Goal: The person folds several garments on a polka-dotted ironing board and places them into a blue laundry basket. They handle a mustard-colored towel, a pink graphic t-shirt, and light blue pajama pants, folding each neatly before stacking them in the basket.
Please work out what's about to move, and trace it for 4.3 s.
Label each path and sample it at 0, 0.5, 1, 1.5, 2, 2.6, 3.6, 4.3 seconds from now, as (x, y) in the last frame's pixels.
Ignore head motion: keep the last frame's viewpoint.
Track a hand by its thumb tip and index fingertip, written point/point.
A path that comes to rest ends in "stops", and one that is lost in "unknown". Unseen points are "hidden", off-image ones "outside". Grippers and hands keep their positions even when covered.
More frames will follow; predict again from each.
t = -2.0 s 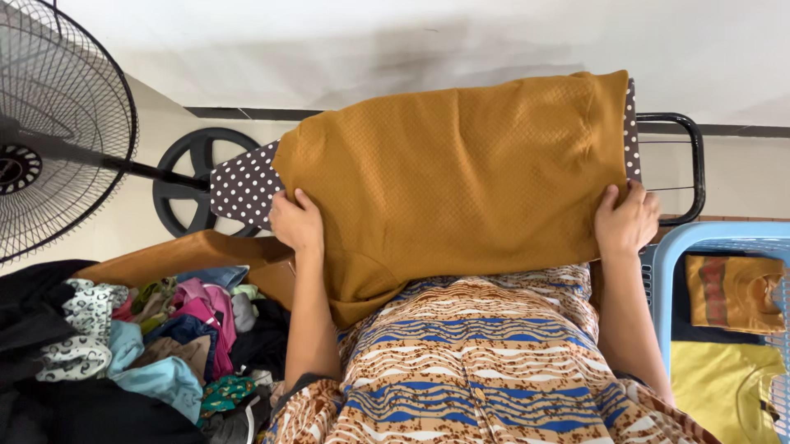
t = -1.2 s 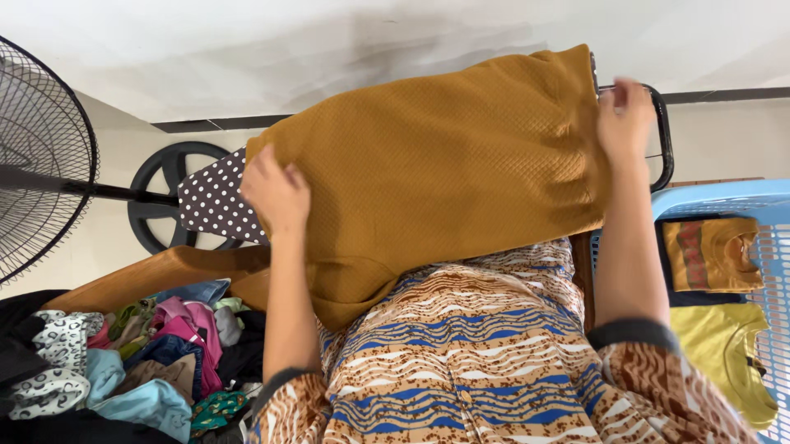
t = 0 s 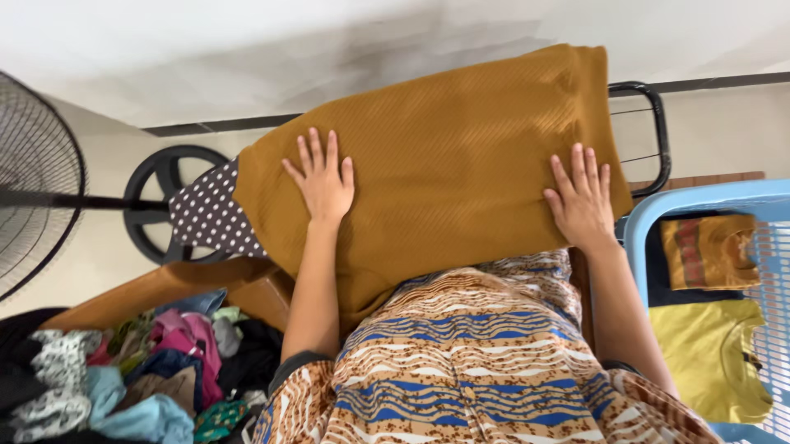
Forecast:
mustard quilted sweatshirt: (438, 173) (432, 162) (429, 149) (425, 126) (423, 123) (430, 146) stops
left hand: (346, 160)/(331, 133) (380, 291)/(377, 247) (305, 255)/(305, 245) (237, 140)/(244, 144) (278, 180)/(271, 181) (261, 225)/(258, 231) (308, 181)/(287, 169) (297, 159)/(320, 146)
right hand: (547, 191)/(555, 155) (559, 230)/(555, 185) (612, 179)/(599, 172) (592, 100)/(621, 84) (596, 102)/(603, 88) (613, 142)/(623, 129) (519, 154)/(514, 139) (472, 182)/(469, 154)

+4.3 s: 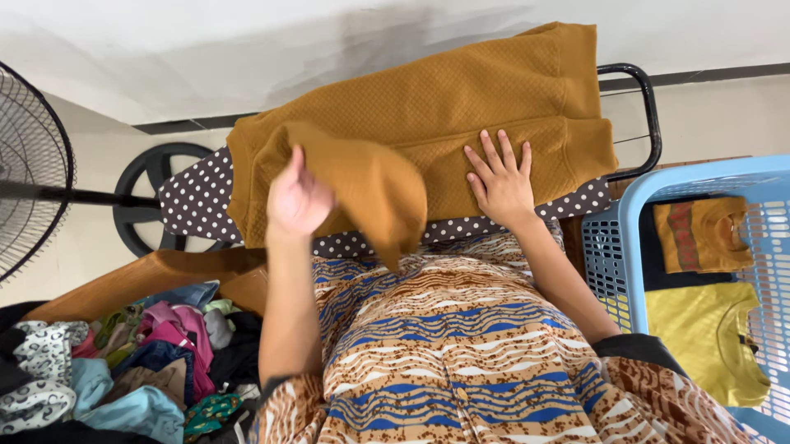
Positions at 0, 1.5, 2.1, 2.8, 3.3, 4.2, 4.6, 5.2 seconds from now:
left hand: (294, 154)/(318, 140) (412, 204)/(409, 171) (360, 193)/(332, 166) (343, 196)/(302, 172) (346, 196)/(312, 179) (327, 199)/(291, 196) (300, 217)/(303, 189) (279, 231)/(288, 217)
right hand: (471, 177)/(468, 149) (530, 155)/(533, 129) (471, 167)/(477, 142) (387, 77)/(359, 55) (521, 151)/(504, 145) (618, 132)/(619, 126) (589, 144)/(608, 120) (622, 159)/(642, 138)

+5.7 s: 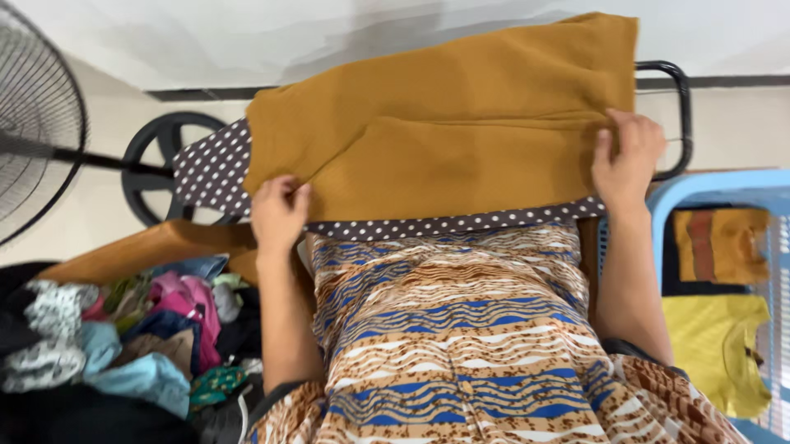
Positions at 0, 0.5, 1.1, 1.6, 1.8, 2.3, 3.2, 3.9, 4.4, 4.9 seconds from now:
mustard quilted sweatshirt: (444, 136) (448, 130) (441, 128) (437, 135) (435, 134) (433, 135) (444, 132) (444, 159) (444, 149) (442, 149)
blue plastic laundry basket: (725, 294) (725, 294) (725, 294) (725, 294) (773, 306) (720, 289) stops
left hand: (302, 189)/(295, 183) (303, 172)/(288, 174) (327, 194)/(319, 188) (347, 213)/(344, 189) (345, 210)/(341, 185) (338, 207)/(342, 188) (319, 208)/(333, 190) (342, 224)/(342, 198) (358, 165)/(349, 160) (281, 56)/(274, 73)
right hand: (605, 138)/(611, 123) (579, 135)/(588, 127) (606, 127)/(618, 108) (614, 169)/(646, 153) (639, 176)/(665, 161) (601, 187)/(607, 180) (569, 187)/(559, 171) (596, 209)/(588, 187) (564, 172)/(575, 153) (580, 32)/(593, 3)

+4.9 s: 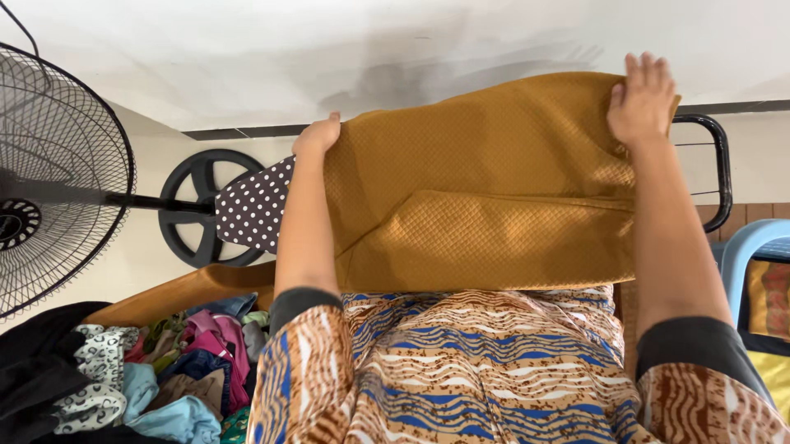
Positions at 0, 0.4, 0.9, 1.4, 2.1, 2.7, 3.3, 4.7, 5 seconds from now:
mustard quilted sweatshirt: (481, 195) (477, 190) (491, 218) (495, 217) (489, 216) (485, 211) stops
left hand: (334, 111)/(326, 125) (320, 117)/(315, 111) (347, 148)/(342, 145) (364, 195)/(368, 201) (457, 279)/(461, 276) (299, 164)/(303, 178) (323, 178)/(317, 184) (357, 175)/(354, 165) (369, 189)/(365, 161)
right hand: (618, 89)/(630, 64) (667, 112)/(661, 101) (642, 209)/(627, 197) (642, 206)/(628, 195) (641, 197)/(627, 190) (653, 196)/(638, 187) (658, 197)/(638, 191) (603, 172)/(612, 153) (515, 241)/(516, 229)

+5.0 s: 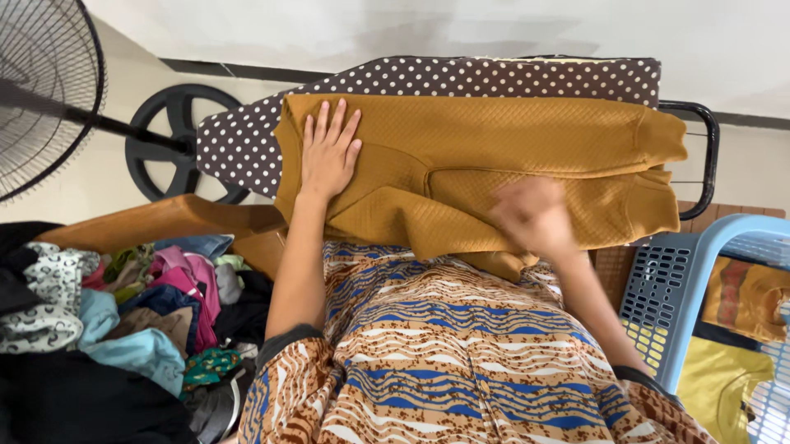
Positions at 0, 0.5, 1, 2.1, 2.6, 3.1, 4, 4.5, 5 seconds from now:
mustard quilted sweatshirt: (479, 175) (477, 166) (474, 169) (479, 170) (475, 161) (468, 156) (467, 152) (474, 158) (471, 145)
left hand: (358, 140)/(357, 109) (353, 133)/(355, 110) (347, 121)/(357, 117) (357, 110)/(346, 90) (357, 125)/(342, 95) (268, 178)/(248, 175) (384, 167)/(378, 149) (401, 165)/(398, 153) (397, 134)/(387, 125)
right hand: (503, 211)/(505, 199) (551, 208)/(575, 189) (543, 184)/(557, 171) (613, 112)/(622, 104) (474, 164)/(476, 129) (475, 161)/(478, 131) (473, 60)/(472, 33) (543, 168)/(553, 152) (558, 150)/(578, 148)

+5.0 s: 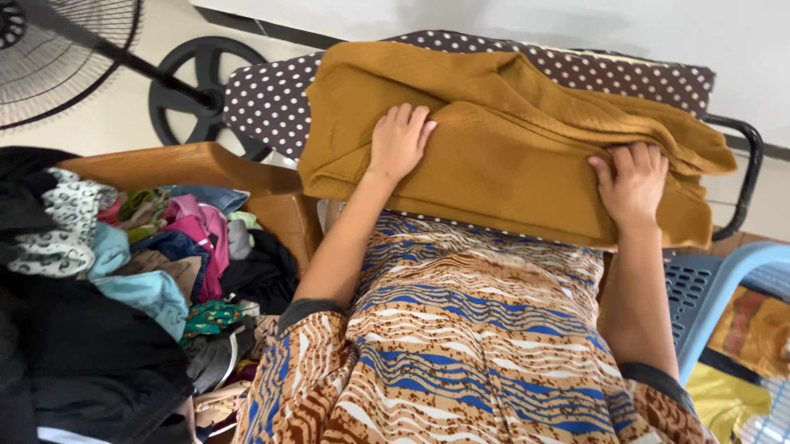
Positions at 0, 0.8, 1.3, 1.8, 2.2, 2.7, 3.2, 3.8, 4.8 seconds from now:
mustard quilted sweatshirt: (506, 142) (505, 148) (504, 155) (511, 165) (506, 167) (504, 156) (513, 160) (496, 165) (587, 179)
left hand: (434, 120)/(426, 110) (443, 154)/(450, 126) (462, 176)/(470, 138) (467, 181)/(470, 147) (396, 155)/(397, 150) (369, 90)/(360, 61) (321, 145)/(295, 148) (349, 146)/(366, 134) (552, 177)/(563, 137)
right hand: (592, 159)/(612, 159) (619, 164)/(624, 162) (476, 85)/(509, 33) (465, 124)/(473, 109) (556, 181)/(560, 157) (606, 159)/(624, 139) (427, 217)/(436, 157) (366, 200)/(357, 161) (654, 173)/(618, 146)

